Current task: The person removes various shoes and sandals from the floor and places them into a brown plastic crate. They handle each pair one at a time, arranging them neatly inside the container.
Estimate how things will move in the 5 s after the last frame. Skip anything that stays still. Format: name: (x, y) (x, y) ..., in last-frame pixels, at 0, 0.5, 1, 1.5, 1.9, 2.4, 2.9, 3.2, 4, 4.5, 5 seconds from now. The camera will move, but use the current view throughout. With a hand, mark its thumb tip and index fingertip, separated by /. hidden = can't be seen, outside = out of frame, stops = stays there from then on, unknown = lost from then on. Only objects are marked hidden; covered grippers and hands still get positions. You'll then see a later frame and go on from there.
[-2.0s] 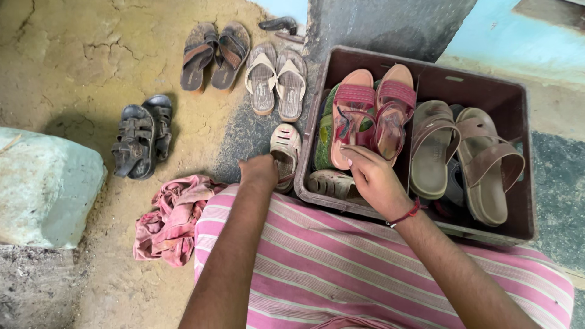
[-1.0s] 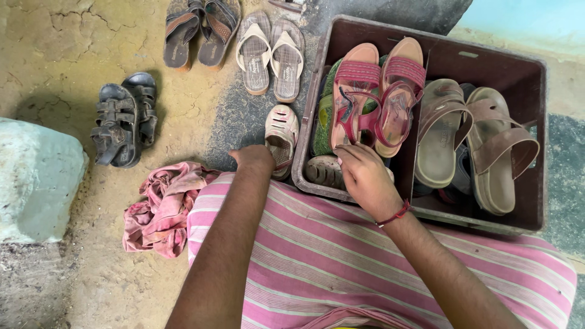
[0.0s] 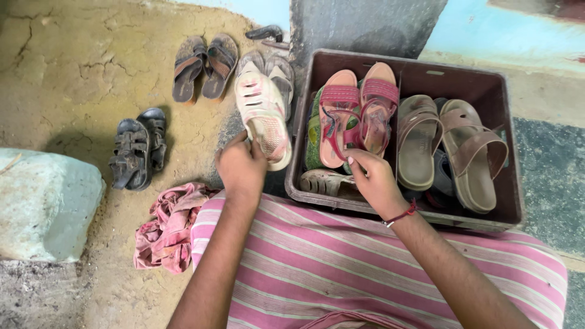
cream slotted clog: (263, 119) (340, 125) (368, 135) (358, 173) (351, 177) (352, 177) (355, 177) (339, 176) stops
left hand: (255, 144)/(250, 144) (325, 150)/(324, 159) (344, 163)/(347, 152) (322, 169)/(326, 154) (325, 180)/(331, 163) (327, 181)/(329, 161) (323, 169)/(327, 148) (316, 163)/(318, 137) (265, 152)/(260, 128) (245, 159)/(240, 137) (234, 159)/(222, 134)
right hand: (349, 159)/(346, 151) (373, 150)/(357, 146) (394, 156)/(389, 139) (386, 172)/(374, 157) (379, 182)/(369, 159) (378, 179)/(371, 157) (387, 171)/(377, 158) (399, 164)/(388, 140) (371, 151)/(368, 135) (351, 156)/(348, 138) (342, 152)/(337, 136)

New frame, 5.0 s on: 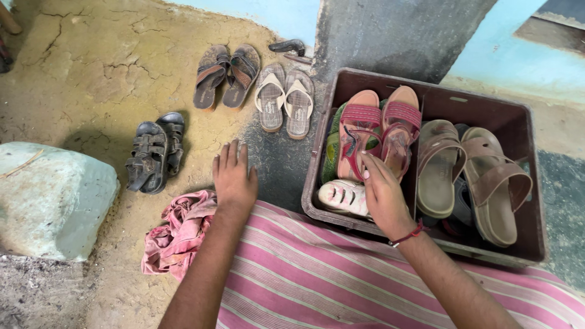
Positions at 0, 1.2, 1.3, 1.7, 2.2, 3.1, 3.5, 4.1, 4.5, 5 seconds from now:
black strapped sandal: (148, 157) (148, 157) (148, 157) (148, 157) (156, 150) (133, 146) (157, 130) (253, 118) (323, 128) (406, 149)
left hand: (252, 170)/(242, 144) (177, 193)/(154, 165) (178, 195)/(155, 166) (178, 194)/(156, 164) (180, 191)/(157, 161) (157, 163)/(116, 157) (181, 154)/(138, 139) (259, 160)/(229, 124) (313, 168)/(295, 129) (370, 191)/(379, 153)
right hand: (366, 173)/(363, 156) (302, 144)/(295, 127) (296, 146)/(289, 128) (287, 144)/(280, 127) (287, 145)/(280, 128) (306, 155)/(298, 139) (326, 161)/(319, 145) (373, 174)/(368, 160) (415, 196)/(409, 183) (435, 209)/(428, 196)

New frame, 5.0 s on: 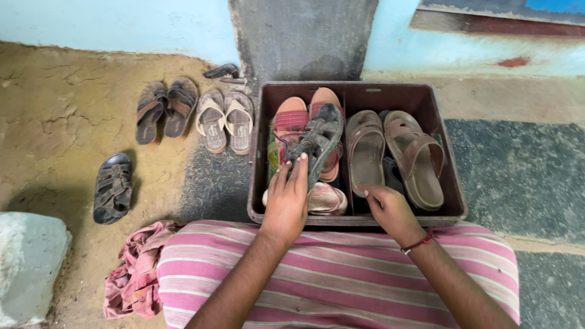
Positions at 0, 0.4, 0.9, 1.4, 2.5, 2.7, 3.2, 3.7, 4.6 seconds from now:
black strapped sandal: (314, 146) (335, 143) (333, 142) (332, 142) (334, 141) (333, 142) (333, 145) (343, 144) (406, 188)
brown two-strap slide sandal: (415, 159) (415, 159) (415, 159) (415, 159) (415, 159) (412, 157) (410, 140) stops
left hand: (304, 190)/(301, 154) (316, 188)/(321, 152) (322, 184)/(321, 152) (318, 186)/(318, 153) (318, 185)/(321, 152) (318, 186)/(320, 154) (317, 188)/(321, 155) (320, 188)/(331, 159) (351, 211)/(393, 192)
right hand: (367, 195)/(360, 185) (373, 201)/(366, 191) (370, 200)/(362, 198) (370, 216)/(366, 217) (382, 214)/(379, 213) (412, 217)/(409, 217) (406, 201)/(400, 197) (398, 177)/(392, 174) (444, 187)/(435, 182)

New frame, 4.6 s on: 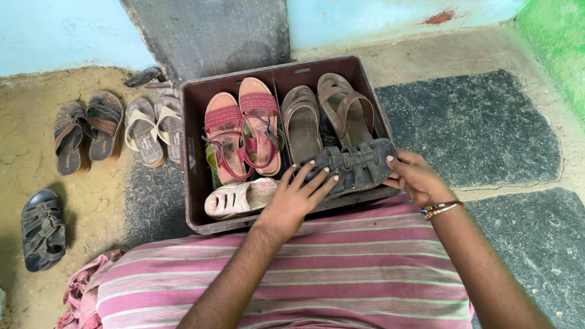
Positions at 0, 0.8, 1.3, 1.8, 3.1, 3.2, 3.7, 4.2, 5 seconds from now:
black strapped sandal: (351, 168) (344, 175) (346, 185) (337, 187) (326, 193) (324, 193) (320, 198) stops
left hand: (301, 203)/(336, 176) (300, 209)/(321, 174) (312, 201)/(320, 176) (321, 205)/(320, 173) (306, 191)/(309, 187) (305, 192)/(306, 186) (273, 186)/(271, 162) (247, 182)/(234, 153) (193, 192)/(174, 168)
right hand: (388, 159)/(381, 156) (378, 169)/(384, 172) (382, 178)/(382, 178) (348, 186)/(345, 181) (340, 194)/(340, 194) (341, 194)/(340, 194) (339, 173)/(343, 178) (325, 155)/(322, 149) (290, 155)/(286, 145)

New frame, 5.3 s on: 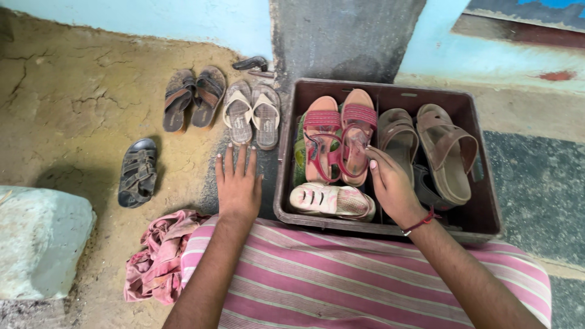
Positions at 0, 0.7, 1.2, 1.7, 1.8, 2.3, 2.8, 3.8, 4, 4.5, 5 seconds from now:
black strapped sandal: (138, 174) (138, 174) (138, 174) (138, 174) (138, 174) (138, 174) (138, 174) (155, 176) (154, 174) (173, 187) (194, 175)
left hand: (259, 176)/(252, 149) (200, 187)/(184, 162) (174, 194)/(156, 171) (167, 206)/(150, 189) (168, 208)/(151, 191) (167, 205)/(157, 192) (163, 199)/(154, 189) (176, 217)/(174, 207) (177, 199)/(176, 200) (170, 184)/(172, 185) (191, 170)/(191, 174)
right hand: (372, 163)/(367, 152) (325, 159)/(319, 146) (296, 153)/(289, 141) (266, 157)/(258, 145) (261, 158)/(252, 148) (254, 155)/(252, 143) (257, 162)/(256, 154) (257, 162)/(259, 160) (257, 164)/(260, 163) (270, 189)/(271, 185) (306, 184)/(303, 177)

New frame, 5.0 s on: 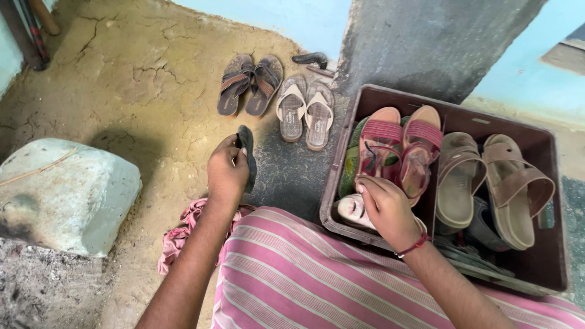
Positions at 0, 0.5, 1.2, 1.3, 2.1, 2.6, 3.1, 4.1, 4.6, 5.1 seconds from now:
black strapped sandal: (246, 158) (308, 140) (412, 189) (413, 188) (397, 179) (401, 180) (402, 175) (463, 207) (452, 227) (473, 220)
left hand: (243, 152)/(241, 156) (303, 146)/(306, 152) (394, 240)/(401, 226) (400, 233)/(405, 216) (385, 202)/(360, 169) (384, 203)/(371, 167) (388, 200)/(381, 167) (414, 210)/(452, 191) (417, 224)/(403, 188) (435, 221)/(431, 182)
right hand: (362, 189)/(359, 181) (399, 197)/(397, 187) (430, 204)/(424, 204) (427, 206)/(421, 209) (421, 216)/(416, 216) (421, 215)/(416, 209) (421, 217)/(415, 207) (509, 201)/(479, 199) (486, 223)/(473, 210) (506, 222)/(498, 207)

